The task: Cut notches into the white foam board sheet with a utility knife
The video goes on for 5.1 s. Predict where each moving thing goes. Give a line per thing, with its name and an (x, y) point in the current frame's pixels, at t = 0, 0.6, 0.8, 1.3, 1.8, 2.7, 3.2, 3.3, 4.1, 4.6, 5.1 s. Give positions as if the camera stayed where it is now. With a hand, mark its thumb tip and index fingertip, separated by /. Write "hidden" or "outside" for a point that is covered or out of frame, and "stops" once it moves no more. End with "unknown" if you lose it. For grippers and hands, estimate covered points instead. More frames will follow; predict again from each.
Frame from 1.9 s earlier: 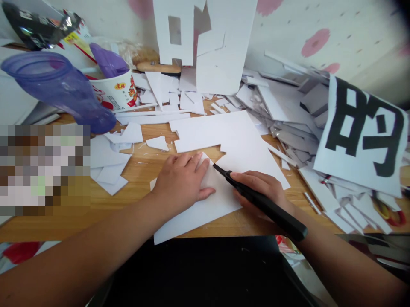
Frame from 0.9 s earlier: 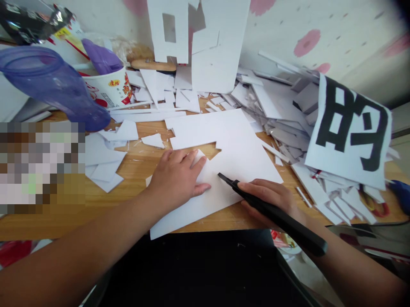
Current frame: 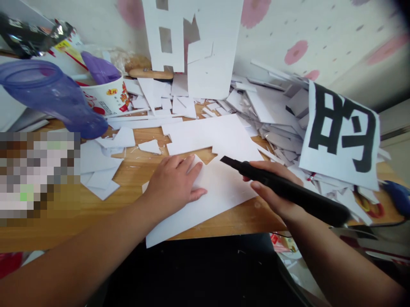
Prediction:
white notched foam board sheet: (215, 175) (214, 174) (215, 174) (215, 174) (216, 170) (216, 171) (214, 173) (214, 173) (208, 173) (207, 178) (207, 180)
black utility knife: (284, 189) (251, 186) (254, 188) (256, 198) (263, 201) (277, 209) (289, 207) (303, 193) (285, 184) (280, 184) (290, 184)
left hand: (202, 187)/(199, 164) (203, 188)/(201, 163) (202, 188)/(200, 164) (203, 189)/(199, 165) (201, 188)/(200, 165) (201, 189)/(199, 164) (200, 188)/(199, 165) (199, 186)/(199, 165) (193, 163)/(194, 158) (192, 166)/(189, 169) (196, 172)/(194, 173)
right hand: (249, 185)/(249, 167) (226, 180)/(219, 168) (227, 184)/(220, 172) (233, 192)/(223, 177) (242, 196)/(230, 182) (252, 205)/(241, 188) (260, 202)/(252, 187) (269, 191)/(267, 172) (263, 177)/(260, 165) (258, 178)/(256, 165) (264, 184)/(270, 171)

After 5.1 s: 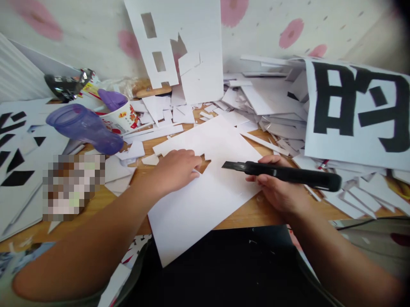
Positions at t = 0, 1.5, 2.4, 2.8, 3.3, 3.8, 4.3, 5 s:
black utility knife: (282, 174) (252, 162) (258, 160) (256, 157) (262, 155) (265, 152) (262, 148) (280, 144)
left hand: (196, 172)/(194, 173) (204, 189)/(217, 187) (204, 190)/(217, 186) (205, 189)/(220, 185) (204, 190)/(219, 185) (203, 190)/(218, 186) (206, 195)/(222, 185) (205, 196)/(221, 186)
right hand: (256, 176)/(262, 164) (234, 158)/(242, 163) (236, 158)/(244, 162) (230, 160)/(242, 163) (240, 155)/(248, 157) (245, 153)/(251, 154) (237, 157)/(247, 156) (260, 141)/(266, 146)

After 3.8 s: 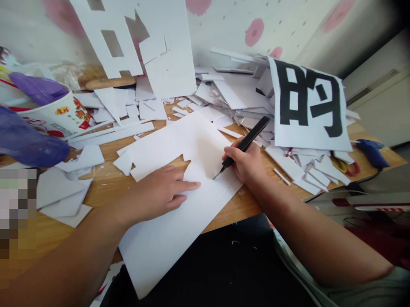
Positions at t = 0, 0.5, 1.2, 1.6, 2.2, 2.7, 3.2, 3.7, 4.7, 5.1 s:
black utility knife: (243, 147) (240, 142) (256, 137) (264, 144) (255, 161) (251, 165) (249, 172) (251, 178) (263, 191) (272, 200)
left hand: (184, 194)/(199, 187) (187, 200)/(204, 185) (186, 200)/(203, 186) (192, 198)/(203, 189) (204, 186)/(202, 162) (207, 185)/(202, 160) stops
right hand: (224, 149)/(230, 150) (216, 154)/(226, 152) (237, 136)/(242, 140) (237, 148)/(247, 141) (224, 158)/(228, 153) (221, 160)/(225, 156) (221, 165)/(225, 161) (224, 169)/(227, 166) (234, 179)/(237, 176) (238, 184)/(241, 181)

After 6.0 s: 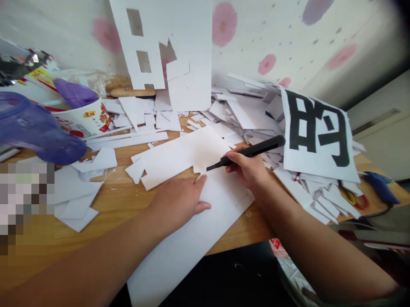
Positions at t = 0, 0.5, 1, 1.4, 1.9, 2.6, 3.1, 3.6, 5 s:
black utility knife: (247, 153) (246, 157) (246, 159) (246, 158) (250, 156) (259, 154) (254, 164) (250, 169) (258, 188)
right hand: (227, 153)/(232, 155) (223, 158)/(227, 159) (222, 160)/(226, 161) (224, 161)/(226, 161) (231, 158)/(234, 159) (240, 150)/(244, 152) (231, 158)/(236, 160) (225, 163)/(229, 166) (227, 183)/(228, 180)

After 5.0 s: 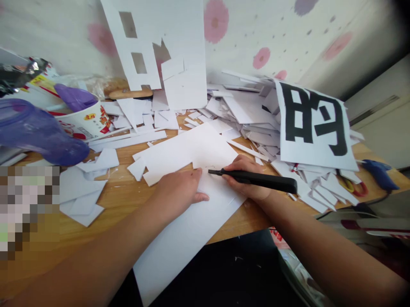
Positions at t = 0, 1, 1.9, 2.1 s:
black utility knife: (254, 179) (231, 130) (220, 134) (222, 134)
right hand: (224, 176)/(225, 173) (212, 142)/(219, 136) (211, 138)/(212, 127) (210, 136)/(213, 125)

